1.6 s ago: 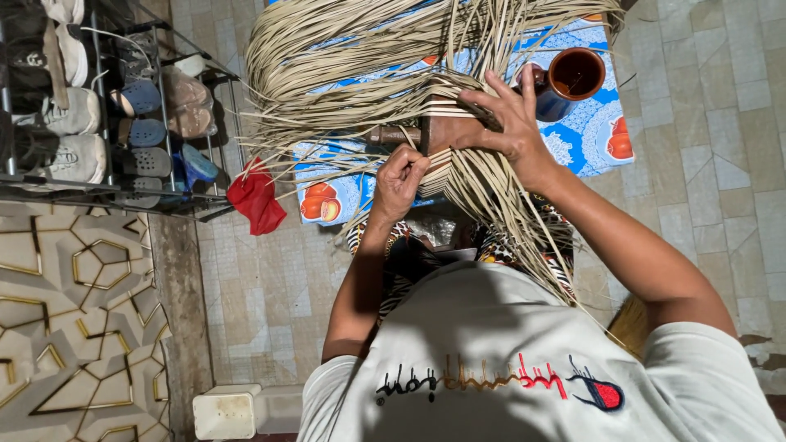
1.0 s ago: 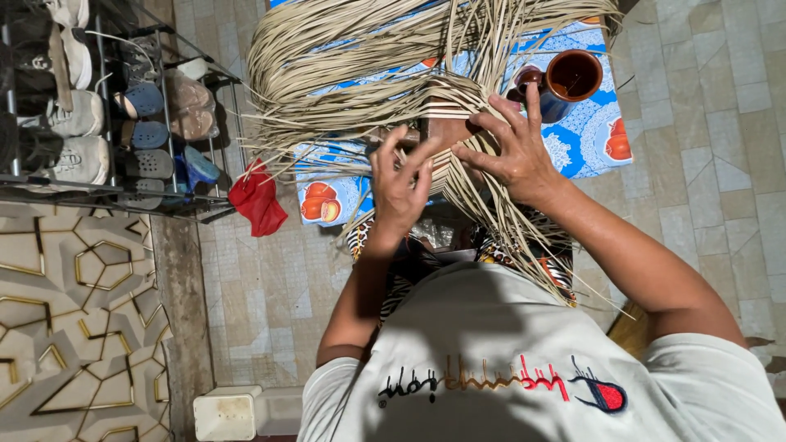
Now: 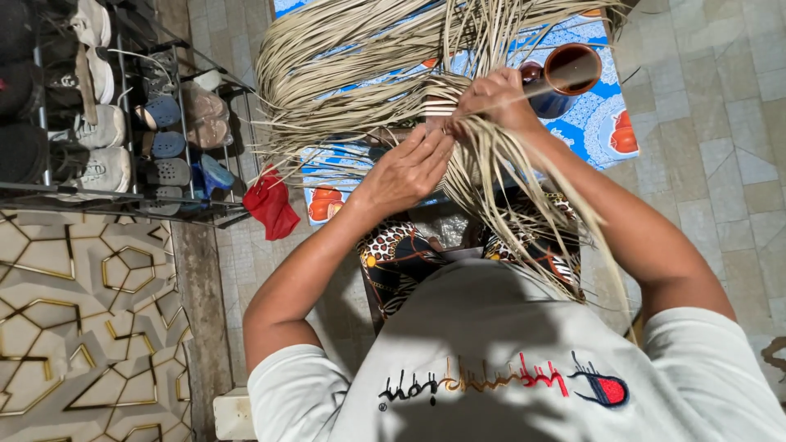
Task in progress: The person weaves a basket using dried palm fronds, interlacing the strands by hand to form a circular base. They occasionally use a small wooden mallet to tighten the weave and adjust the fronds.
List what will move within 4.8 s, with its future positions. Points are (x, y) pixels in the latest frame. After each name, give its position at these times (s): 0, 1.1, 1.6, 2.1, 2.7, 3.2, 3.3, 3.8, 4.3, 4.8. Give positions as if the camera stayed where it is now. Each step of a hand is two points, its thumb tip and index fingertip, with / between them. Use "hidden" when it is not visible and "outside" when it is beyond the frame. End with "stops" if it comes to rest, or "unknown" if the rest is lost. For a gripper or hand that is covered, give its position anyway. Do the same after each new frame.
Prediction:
left hand: (441, 160)/(452, 146) (434, 168)/(456, 146) (440, 162)/(454, 150) (442, 163)/(457, 146) (446, 159)/(457, 145) (446, 157)/(458, 149) (444, 155)/(457, 147) (445, 153)/(451, 150) (452, 153)/(453, 148) (460, 153)/(452, 156)
right hand: (455, 131)/(455, 113) (473, 153)/(472, 147) (458, 120)/(459, 112) (478, 151)/(474, 149) (480, 158)/(481, 147) (467, 120)/(466, 115) (465, 125)/(465, 116) (479, 129)/(476, 123) (488, 152)/(482, 93) (444, 158)/(424, 135)

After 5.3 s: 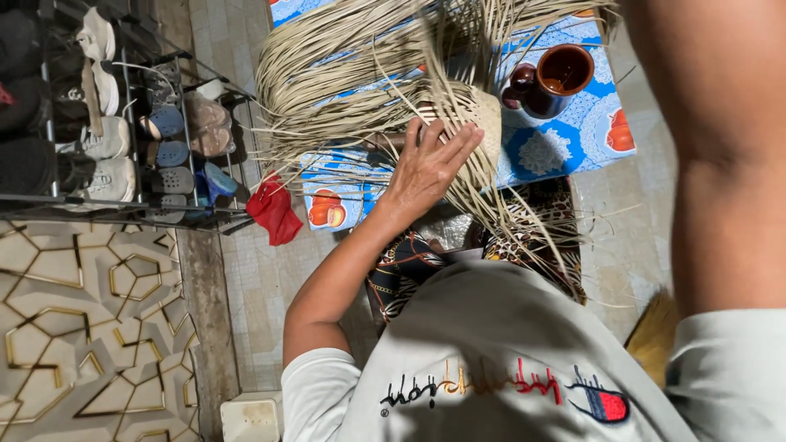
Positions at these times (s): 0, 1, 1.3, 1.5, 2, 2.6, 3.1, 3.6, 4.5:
partly woven palm frond basket: (473, 129) (472, 136) (468, 139) (469, 138) (471, 139) (469, 139) (472, 162) (462, 138) (454, 139)
left hand: (452, 152)/(477, 133) (461, 179)/(473, 148) (454, 176)/(473, 142) (448, 182)/(473, 142) (454, 173)/(474, 142) (454, 164)/(481, 134) (459, 187)/(484, 165) (426, 156)/(423, 157) (403, 154)/(409, 169)
right hand: (468, 95)/(452, 99) (470, 135)/(480, 141) (481, 141)/(482, 134) (477, 140)/(483, 136) (462, 135)/(461, 136) (444, 103)/(409, 98) (360, 158)/(300, 79) (479, 141)/(470, 130) (390, 127)/(401, 106)

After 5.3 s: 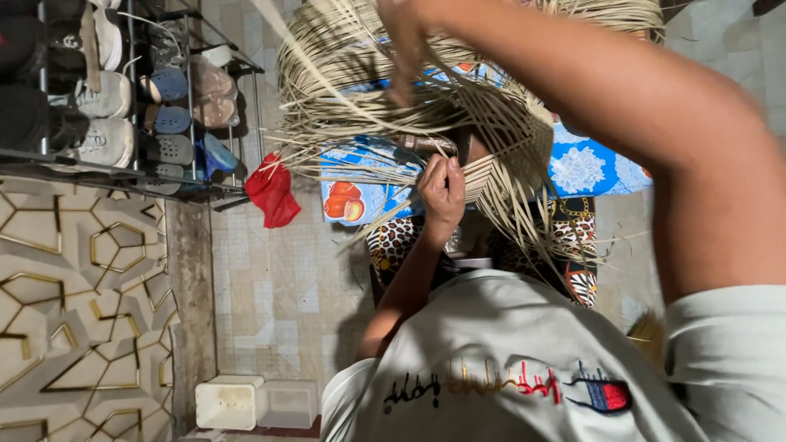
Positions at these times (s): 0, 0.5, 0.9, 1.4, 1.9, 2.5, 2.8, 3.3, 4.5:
partly woven palm frond basket: (510, 141) (510, 142) (513, 150) (515, 153) (514, 149) (514, 150) (514, 151) (513, 159) (516, 153)
left hand: (451, 159)/(456, 180) (454, 164)/(458, 186) (452, 173)/(456, 196) (450, 170)/(451, 194) stops
right hand: (437, 128)/(406, 64) (412, 24)/(413, 28) unknown

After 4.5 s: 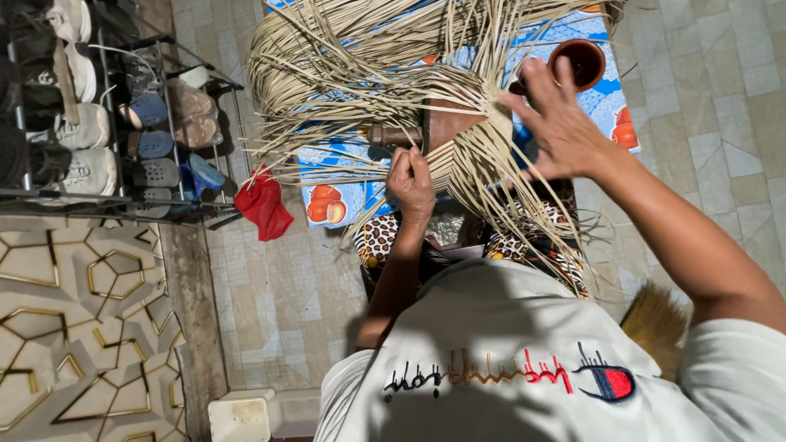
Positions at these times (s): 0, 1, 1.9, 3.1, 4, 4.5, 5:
left hand: (414, 152)/(417, 176) (412, 151)/(416, 177) (458, 177)/(448, 144) (441, 166)/(451, 154) (431, 171)/(451, 149) stops
right hand: (517, 185)/(502, 96) (466, 134)/(454, 135) (455, 159)/(457, 148) (453, 116)/(452, 119) (448, 126)/(449, 122) (469, 149)/(471, 147) (439, 103)/(444, 112)

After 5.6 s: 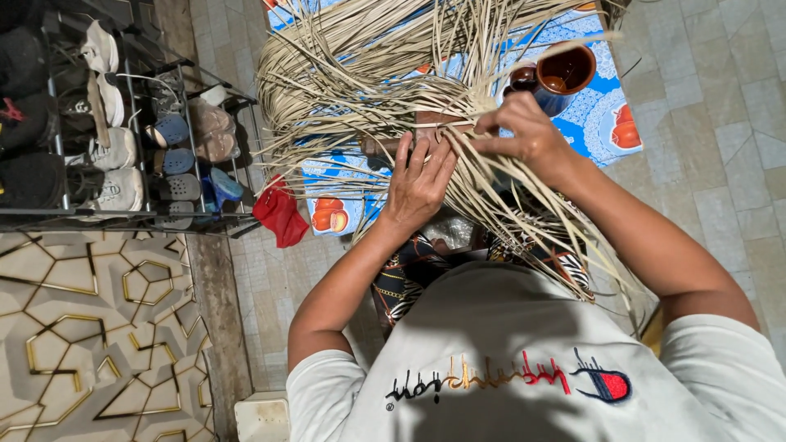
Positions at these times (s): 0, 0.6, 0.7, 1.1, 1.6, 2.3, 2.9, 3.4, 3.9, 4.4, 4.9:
right hand: (481, 144)/(470, 144) (476, 123)/(474, 128) (487, 140)/(481, 140) (474, 144)/(471, 128) (466, 122)/(461, 122) (465, 124)/(458, 121) (467, 132)/(461, 128) (465, 127)/(465, 126) (465, 133)/(460, 126) (463, 127)/(462, 130) (484, 158)/(480, 146)

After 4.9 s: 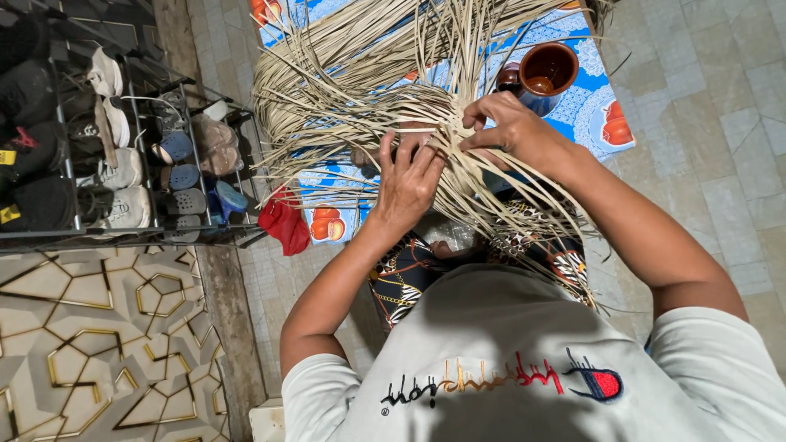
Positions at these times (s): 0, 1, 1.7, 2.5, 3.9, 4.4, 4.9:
partly woven palm frond basket: (453, 141) (450, 141) (444, 144) (448, 135) (441, 89) (443, 127) (449, 127)
left hand: (436, 158)/(440, 156) (428, 163)/(438, 151) (446, 164)/(452, 150) (434, 160)/(457, 135) (414, 170)/(415, 168) (398, 155)/(398, 146) (406, 149)/(402, 145)
right hand: (475, 156)/(470, 145) (456, 131)/(445, 92) (423, 149)/(397, 154) (452, 124)/(448, 122) (257, 285)/(167, 220) (473, 107)/(465, 101) (459, 134)/(457, 117)

